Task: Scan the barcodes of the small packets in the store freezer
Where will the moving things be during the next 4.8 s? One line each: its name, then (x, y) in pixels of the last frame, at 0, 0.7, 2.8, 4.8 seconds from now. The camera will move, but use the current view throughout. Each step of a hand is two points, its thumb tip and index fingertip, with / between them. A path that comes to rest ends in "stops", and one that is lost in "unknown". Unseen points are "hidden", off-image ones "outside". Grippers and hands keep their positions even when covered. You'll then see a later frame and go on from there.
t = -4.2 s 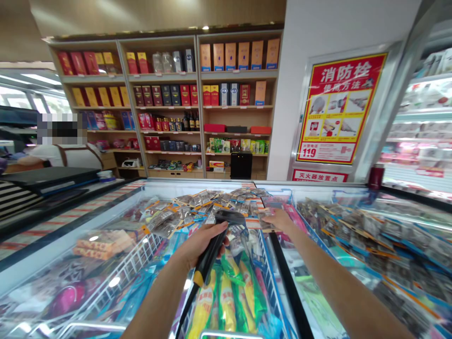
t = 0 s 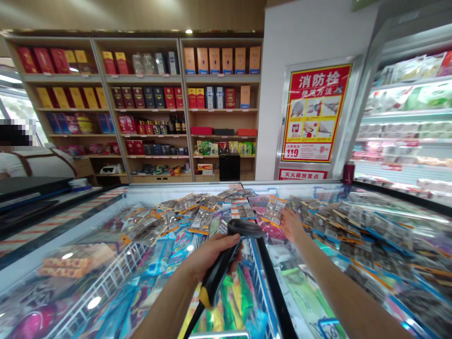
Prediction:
black and yellow barcode scanner: (225, 256) (225, 259) hidden (414, 232)
orange-edged clear snack packet: hidden hidden (247, 232) (291, 217)
left hand: (240, 236)/(239, 249) (242, 240)/(238, 249) (244, 229)/(238, 226) (294, 220)/(291, 214)

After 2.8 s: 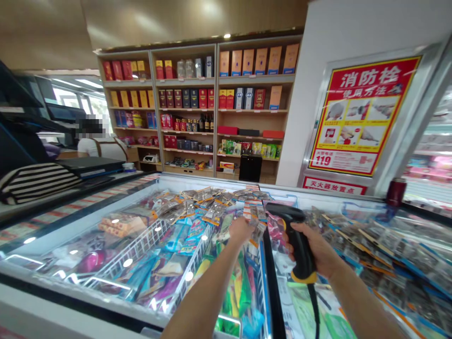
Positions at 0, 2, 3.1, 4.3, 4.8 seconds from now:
black and yellow barcode scanner: hidden outside (307, 245) (363, 242) (391, 250)
orange-edged clear snack packet: (256, 232) (306, 227) hidden hidden hidden
left hand: (253, 227)/(248, 224) (309, 231)/(306, 223) unknown

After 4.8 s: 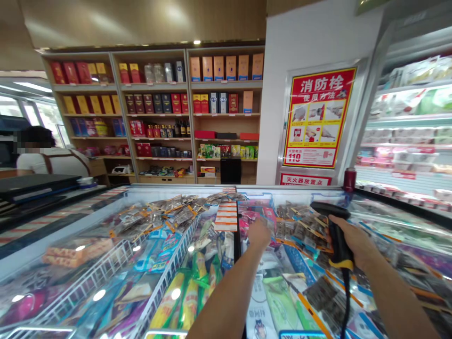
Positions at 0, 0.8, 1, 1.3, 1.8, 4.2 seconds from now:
black and yellow barcode scanner: (337, 234) (268, 232) (266, 237) (263, 244) (262, 243) (309, 233)
left hand: (267, 229)/(264, 225) (194, 227)/(195, 224) (199, 228)/(195, 223) (206, 232)/(214, 232) (209, 228)/(209, 222) (200, 223)/(199, 214)
right hand: (326, 219)/(327, 226) (260, 216)/(261, 228) unknown

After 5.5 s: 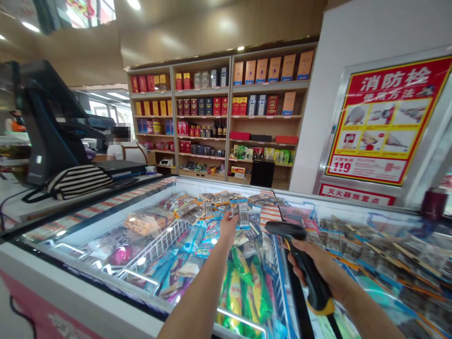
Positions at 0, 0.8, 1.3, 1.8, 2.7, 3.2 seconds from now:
black and yellow barcode scanner: (305, 264) (356, 247) (406, 259) (405, 259) (321, 252) (313, 260)
blue-edged clear snack packet: (240, 213) (251, 218) hidden hidden hidden hidden
right hand: (290, 241)/(291, 254) (344, 227)/(342, 238) (392, 236)/(389, 243) (394, 237)/(387, 241) (309, 232)/(309, 247) (302, 238)/(299, 245)

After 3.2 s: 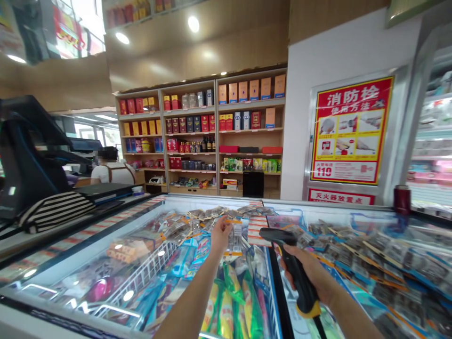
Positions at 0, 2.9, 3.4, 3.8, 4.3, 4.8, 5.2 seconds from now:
black and yellow barcode scanner: (294, 268) (384, 265) (362, 269) (306, 252) (296, 255) (288, 263) (275, 272)
orange-edged clear snack packet: hidden (298, 239) (300, 258) (300, 258) hidden hidden hidden
right hand: (283, 247)/(281, 255) (365, 243)/(368, 255) (346, 248)/(349, 257) (295, 236)/(298, 248) (286, 240)/(287, 254) (277, 244)/(278, 254) (265, 251)/(265, 270)

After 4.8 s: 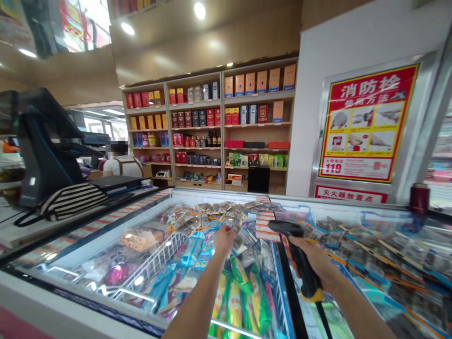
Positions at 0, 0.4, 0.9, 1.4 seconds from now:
black and yellow barcode scanner: (299, 257) (286, 265) (286, 266) (308, 254)
left hand: (233, 232)/(232, 229) (225, 222)/(221, 216) (227, 224)/(224, 213) (231, 225)/(228, 214)
right hand: (289, 238)/(289, 248) (275, 244)/(276, 262) (275, 244)/(276, 262) (297, 234)/(297, 247)

